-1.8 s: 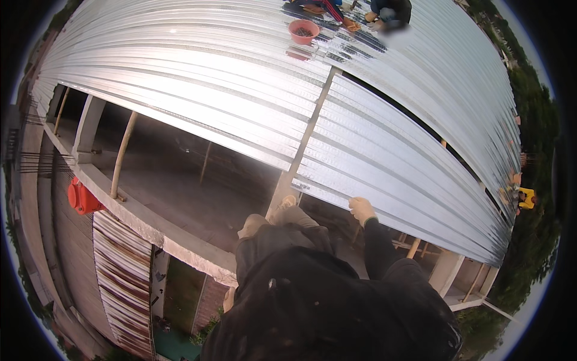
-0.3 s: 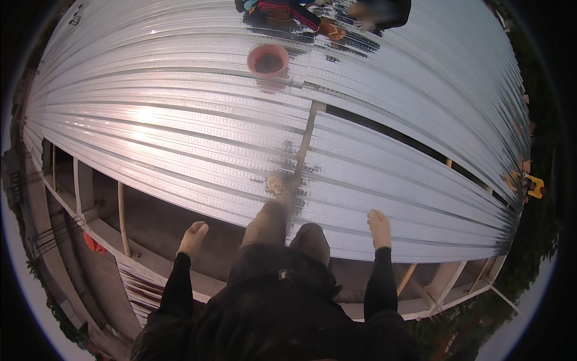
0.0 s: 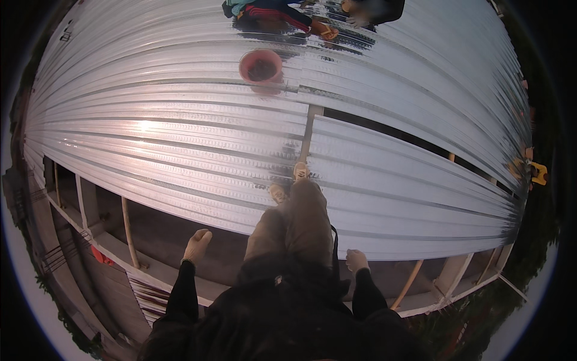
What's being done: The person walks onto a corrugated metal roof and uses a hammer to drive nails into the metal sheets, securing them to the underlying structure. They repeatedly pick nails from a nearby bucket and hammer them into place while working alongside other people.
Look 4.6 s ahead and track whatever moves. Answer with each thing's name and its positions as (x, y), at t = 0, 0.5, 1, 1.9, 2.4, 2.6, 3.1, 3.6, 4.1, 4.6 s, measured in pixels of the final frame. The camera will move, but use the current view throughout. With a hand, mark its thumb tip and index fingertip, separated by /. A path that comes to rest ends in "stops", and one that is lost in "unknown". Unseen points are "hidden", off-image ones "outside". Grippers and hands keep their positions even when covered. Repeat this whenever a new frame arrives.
corrugated metal roofing sheet: (410, 104) (410, 104) (410, 104) (373, 99) (372, 94) stops
left hand: (209, 234)/(208, 233) (251, 170)/(246, 170) (268, 122)/(256, 110) (267, 126)/(254, 112) (294, 95)/(290, 95) (306, 90)/(303, 89) (307, 91)/(304, 97) stops
right hand: (349, 249)/(345, 252) (340, 152)/(338, 155) (323, 107)/(320, 110) (329, 105)/(325, 104) (327, 98)/(324, 98) (327, 98)/(324, 99) stops

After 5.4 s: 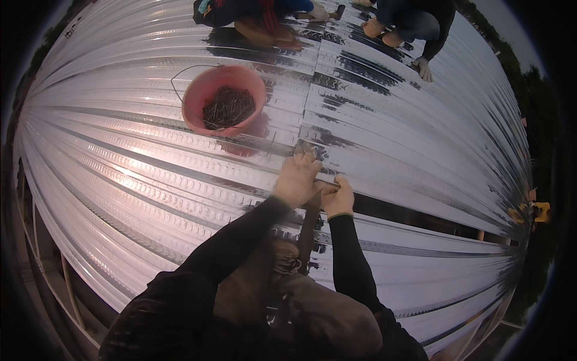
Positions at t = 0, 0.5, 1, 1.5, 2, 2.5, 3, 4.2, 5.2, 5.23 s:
right hand: (339, 176)/(339, 181) (339, 174)/(340, 179) (330, 183)/(333, 178) (335, 177)/(332, 175) (335, 176)/(330, 173) (335, 177)/(332, 176) stops

